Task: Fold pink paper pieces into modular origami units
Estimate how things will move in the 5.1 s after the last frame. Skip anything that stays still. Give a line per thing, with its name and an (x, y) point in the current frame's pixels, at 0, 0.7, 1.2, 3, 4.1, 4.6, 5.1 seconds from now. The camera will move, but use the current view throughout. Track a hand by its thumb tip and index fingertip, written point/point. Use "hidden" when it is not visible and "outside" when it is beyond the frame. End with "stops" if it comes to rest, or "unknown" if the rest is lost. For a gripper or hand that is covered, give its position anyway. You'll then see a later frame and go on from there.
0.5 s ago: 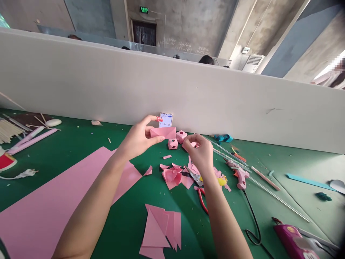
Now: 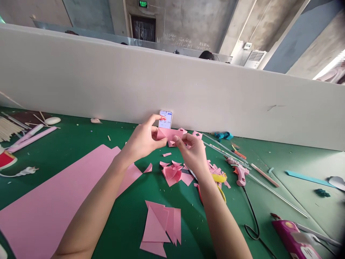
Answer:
folded pink paper piece: (169, 135) (171, 170) (163, 177) (167, 174) (171, 180) stops
left hand: (168, 139)/(166, 121) (168, 169)/(168, 170) (165, 170)/(163, 172) (165, 171)/(163, 170) (175, 187)/(170, 170) (173, 183)/(169, 170) (173, 184)/(168, 171)
right hand: (174, 135)/(175, 145) (175, 172)/(171, 168) (161, 184)/(164, 174) unknown

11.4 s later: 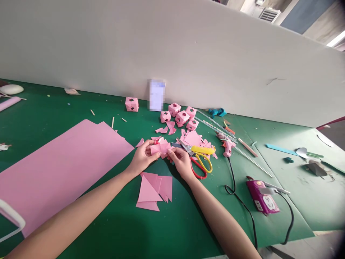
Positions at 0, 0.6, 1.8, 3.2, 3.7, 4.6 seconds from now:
right hand: (168, 149)/(167, 156) (164, 155)/(166, 157) (164, 153)/(164, 153) (166, 155)/(166, 157) (169, 153)/(169, 154) (168, 150)/(170, 146)

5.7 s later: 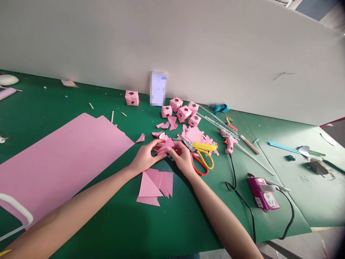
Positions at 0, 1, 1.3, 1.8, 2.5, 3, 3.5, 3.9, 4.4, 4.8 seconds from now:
left hand: (168, 153)/(166, 142) (163, 145)/(161, 144) (164, 147)/(161, 143) (155, 139)/(157, 139) (163, 149)/(158, 142) (164, 148)/(157, 141) (158, 140)/(152, 137) (164, 146)/(160, 141) (163, 149)/(162, 143) (159, 143)/(157, 139)
right hand: (166, 147)/(168, 145) (167, 147)/(168, 147) (167, 148)/(168, 146) (173, 150)/(165, 149) (168, 148)/(168, 151) (167, 146)/(168, 151) (164, 153)/(169, 139) (171, 144)/(172, 148) (171, 142)/(171, 152) (175, 142)/(168, 148)

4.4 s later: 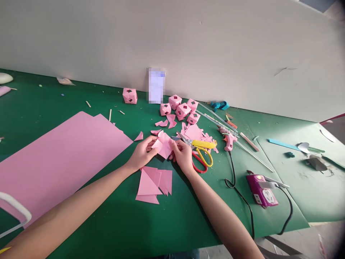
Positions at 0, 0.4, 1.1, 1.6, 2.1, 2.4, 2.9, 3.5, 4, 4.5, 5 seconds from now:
left hand: (162, 147)/(161, 141) (158, 141)/(156, 137) (161, 144)/(157, 137) (162, 148)/(160, 141) stops
right hand: (170, 139)/(170, 150) (173, 139)/(167, 146) (164, 148)/(165, 148) (161, 150)/(167, 153) (160, 152)/(168, 154) (161, 151)/(166, 154) (163, 147)/(168, 153) (163, 146)/(169, 152) (163, 145)/(166, 148) (165, 144)/(165, 148) (167, 143)/(167, 150)

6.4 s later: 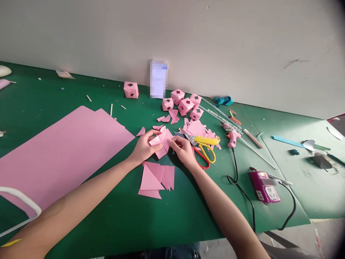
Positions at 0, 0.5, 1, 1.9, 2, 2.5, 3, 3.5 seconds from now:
left hand: (164, 145)/(161, 136) (162, 142)/(158, 133) (161, 138)/(156, 131) (164, 140)/(159, 132) (165, 141)/(160, 132) (165, 142)/(159, 131) (164, 139)/(157, 130) (164, 139)/(159, 133)
right hand: (168, 139)/(169, 147) (162, 145)/(167, 150) (166, 141)/(166, 148) (163, 144)/(166, 149) (165, 143)/(168, 148) (166, 141)/(169, 146) (169, 139)/(169, 144) (179, 133)/(172, 141)

